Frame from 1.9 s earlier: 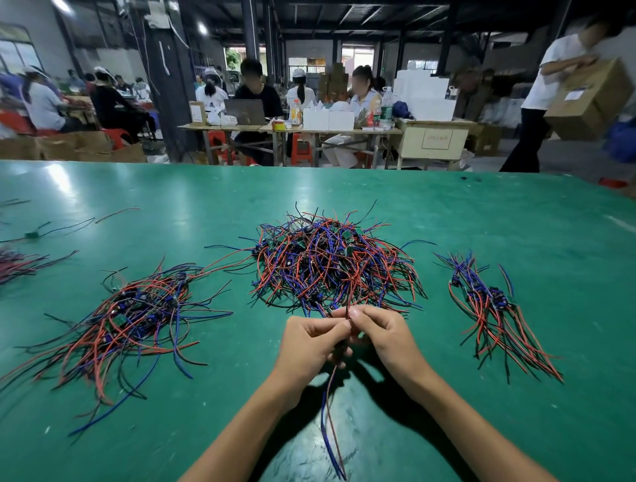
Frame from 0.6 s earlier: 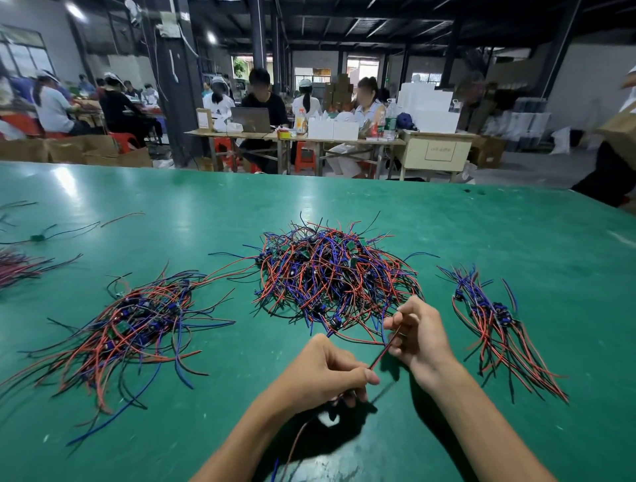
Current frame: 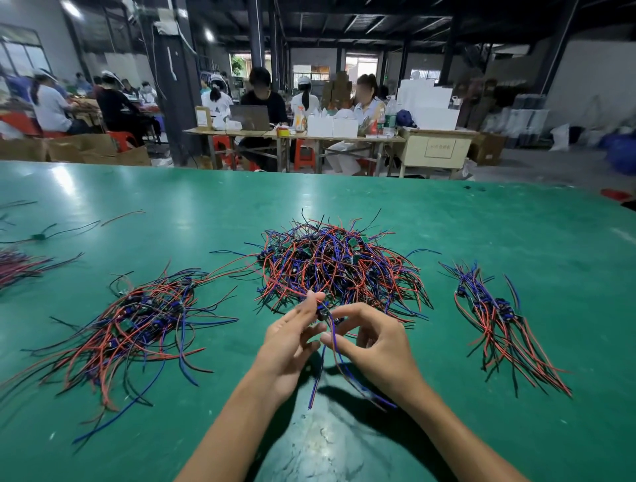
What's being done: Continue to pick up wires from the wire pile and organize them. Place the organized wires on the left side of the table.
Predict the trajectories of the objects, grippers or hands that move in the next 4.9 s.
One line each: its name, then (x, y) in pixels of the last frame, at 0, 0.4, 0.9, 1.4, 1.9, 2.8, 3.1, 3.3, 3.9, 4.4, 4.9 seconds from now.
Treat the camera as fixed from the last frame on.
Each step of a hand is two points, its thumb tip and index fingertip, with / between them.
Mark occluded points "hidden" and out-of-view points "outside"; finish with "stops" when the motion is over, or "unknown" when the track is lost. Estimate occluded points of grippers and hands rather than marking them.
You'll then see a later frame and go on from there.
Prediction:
small circuit board with red, black and blue wires: (323, 311) (354, 314) (343, 342) (343, 348) (348, 354) (352, 370) (351, 374) (341, 366) (353, 306) (409, 309) hidden
left hand: (321, 298)/(332, 300) (354, 321)/(350, 313) (365, 336)/(347, 308) (351, 332)/(361, 331) (357, 335)/(364, 351) (368, 356)/(376, 372) (368, 356)/(375, 369) (363, 338)/(372, 350) (329, 320)/(337, 306) (360, 330)/(353, 336) (350, 329)/(343, 345)
right hand: (322, 336)/(331, 314) (363, 303)/(357, 314) (351, 330)/(352, 339) (353, 319)/(350, 325) (361, 317)/(348, 325) (403, 298)/(387, 298) (409, 290)/(394, 290) (386, 295)/(365, 299) (401, 297)/(394, 283) (453, 270)/(443, 271) (432, 269)/(439, 276)

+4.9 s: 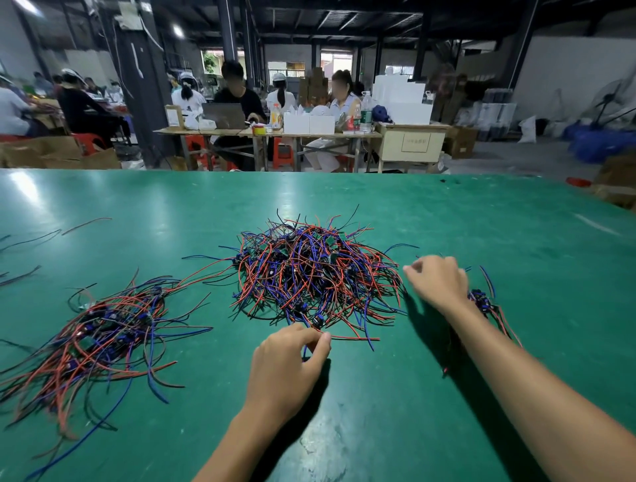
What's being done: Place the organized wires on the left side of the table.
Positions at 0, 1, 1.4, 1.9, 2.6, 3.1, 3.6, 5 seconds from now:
small circuit board with red, black and blue wires: hidden (307, 340) (340, 314) (330, 340) (324, 356) (338, 365) (306, 311) (320, 353)
left hand: (328, 331)/(322, 347) (300, 305)/(315, 310) (327, 326)/(333, 326) (333, 330)/(344, 325) (335, 333)/(343, 344) (347, 345)/(357, 352) (296, 301)/(305, 298) (332, 327)/(344, 332)
right hand: (410, 264)/(417, 270) (308, 342)/(312, 360) (353, 292)/(343, 290) (333, 310)/(328, 311) (352, 305)/(334, 312) (386, 282)/(363, 289) (302, 341)/(308, 329) (333, 310)/(324, 309)

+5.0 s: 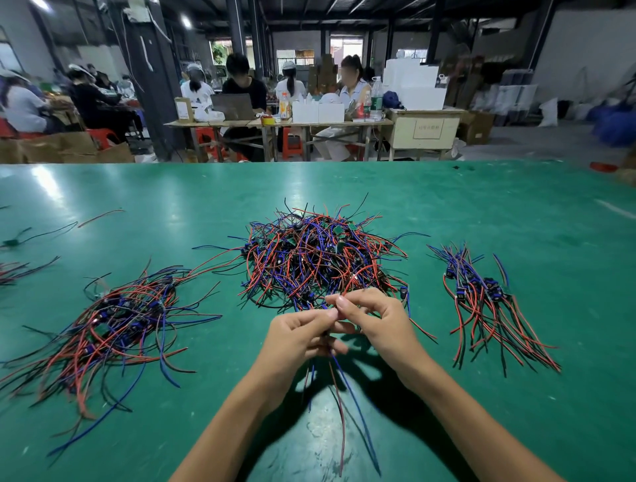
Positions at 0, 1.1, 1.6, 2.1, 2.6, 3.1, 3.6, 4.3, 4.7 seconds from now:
small circuit board with red, black and blue wires: (326, 340) (318, 351) (345, 305) (346, 304) (364, 298) (455, 232) hidden hidden hidden
left hand: (338, 314)/(349, 319) (339, 319)/(351, 333) (331, 320)/(337, 324) (329, 315)/(329, 306) (332, 312)/(331, 321) (307, 298)/(321, 307) (317, 306)/(328, 317) (320, 310)/(328, 323) (321, 310)/(329, 322)
right hand: (338, 298)/(330, 297) (341, 293)/(330, 301) (369, 278)/(357, 279) (373, 278)/(361, 269) (387, 268)/(376, 269) (483, 245)/(476, 237) (423, 283)/(427, 265) (435, 272)/(434, 271) (410, 270)/(408, 271)

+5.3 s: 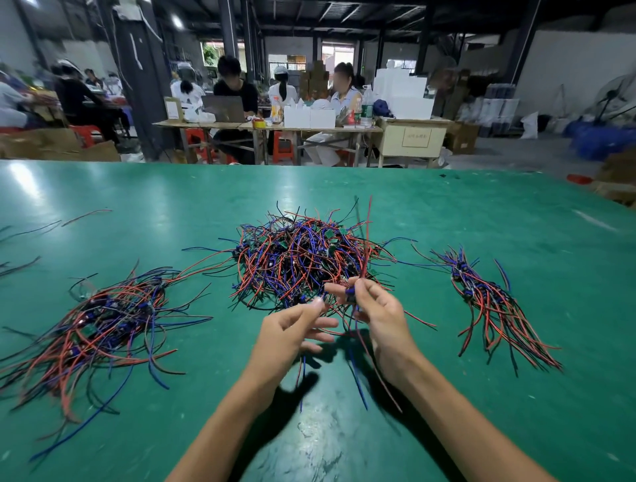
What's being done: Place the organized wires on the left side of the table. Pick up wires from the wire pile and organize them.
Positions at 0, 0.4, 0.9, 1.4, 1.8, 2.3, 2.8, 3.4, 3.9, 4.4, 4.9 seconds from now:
small circuit board with red, black and blue wires: (351, 292) (330, 312) (333, 316) (326, 336) (318, 344) (329, 364) (334, 362) (308, 303) (330, 298) (365, 294) (336, 329)
left hand: (322, 302)/(332, 311) (338, 331)/(329, 314) (340, 340)/(331, 314) (328, 324)/(339, 327) (321, 327)/(332, 345) (338, 351)/(347, 368) (344, 340)/(356, 355) (301, 295)/(306, 296) (301, 294)/(306, 300) (239, 277)/(269, 308) (334, 328)/(343, 320)
right hand: (353, 280)/(344, 287) (331, 295)/(325, 292) (339, 295)/(334, 289) (327, 309)/(322, 307) (322, 317)/(306, 322) (363, 296)/(344, 295) (364, 278)/(342, 282) (314, 313)/(317, 304) (340, 286)/(335, 297) (359, 282)/(353, 294) (333, 305)/(330, 313)

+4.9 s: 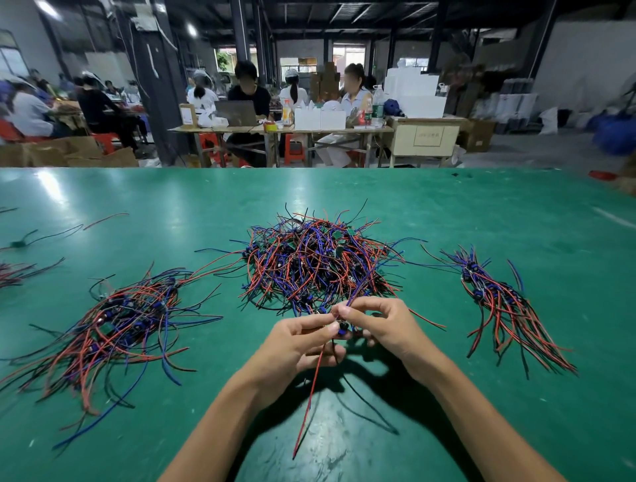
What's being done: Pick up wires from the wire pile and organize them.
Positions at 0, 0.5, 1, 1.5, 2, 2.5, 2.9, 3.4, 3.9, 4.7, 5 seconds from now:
small circuit board with red, black and blue wires: (341, 328) (323, 338) (336, 356) (324, 346) (339, 313) (350, 301) (346, 297) (371, 296) (472, 272) hidden hidden
left hand: (339, 328)/(348, 319) (331, 320)/(340, 336) (348, 337)/(358, 345) (335, 327)/(348, 333) (323, 317)/(329, 319) (321, 311)/(322, 306) (312, 311)/(315, 302) (326, 312)/(324, 303) (322, 309)/(329, 319) (325, 313)/(329, 329) (323, 313)/(326, 329)
right hand: (338, 305)/(335, 313) (332, 308)/(317, 314) (376, 296)/(360, 294) (372, 280)/(353, 285) (368, 285)/(356, 285) (379, 282)/(369, 274) (378, 282)/(369, 272) (404, 270)/(399, 270) (462, 222)/(452, 222) (385, 263)/(397, 286) (385, 283)/(386, 281)

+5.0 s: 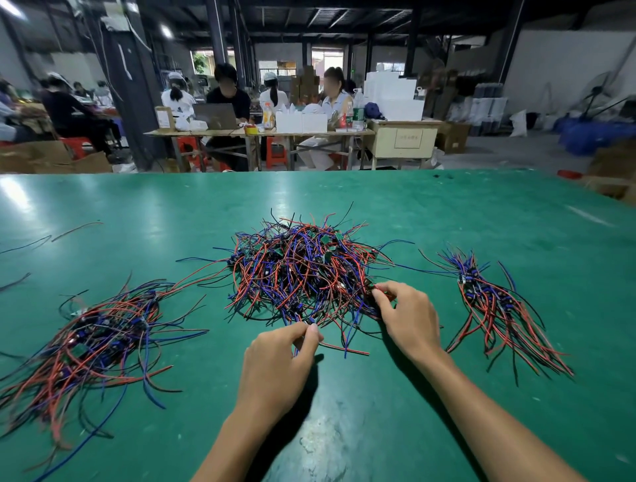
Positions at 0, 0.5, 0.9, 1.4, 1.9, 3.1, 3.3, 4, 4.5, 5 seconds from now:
small circuit board with red, black and blue wires: (371, 289) (373, 281) (328, 304) (295, 309) (296, 314) (340, 287) (354, 286) (331, 346) (322, 356) (325, 370)
left hand: (316, 323)/(319, 338) (310, 319)/(319, 315) (319, 313)/(328, 300) (286, 288)/(308, 301) (289, 293)/(304, 306) (321, 315)/(329, 315) (326, 320)/(332, 315) (331, 318)/(345, 325) (325, 332)/(335, 342) (339, 347)/(343, 363)
right hand: (377, 287)/(377, 285) (381, 275)/(377, 275) (340, 295)/(336, 292) (318, 315)/(318, 298) (306, 326)/(316, 314) (365, 266)/(357, 265) (377, 263)/(367, 268) (324, 308)/(317, 313) (325, 308)/(312, 315) (340, 303)/(324, 311)

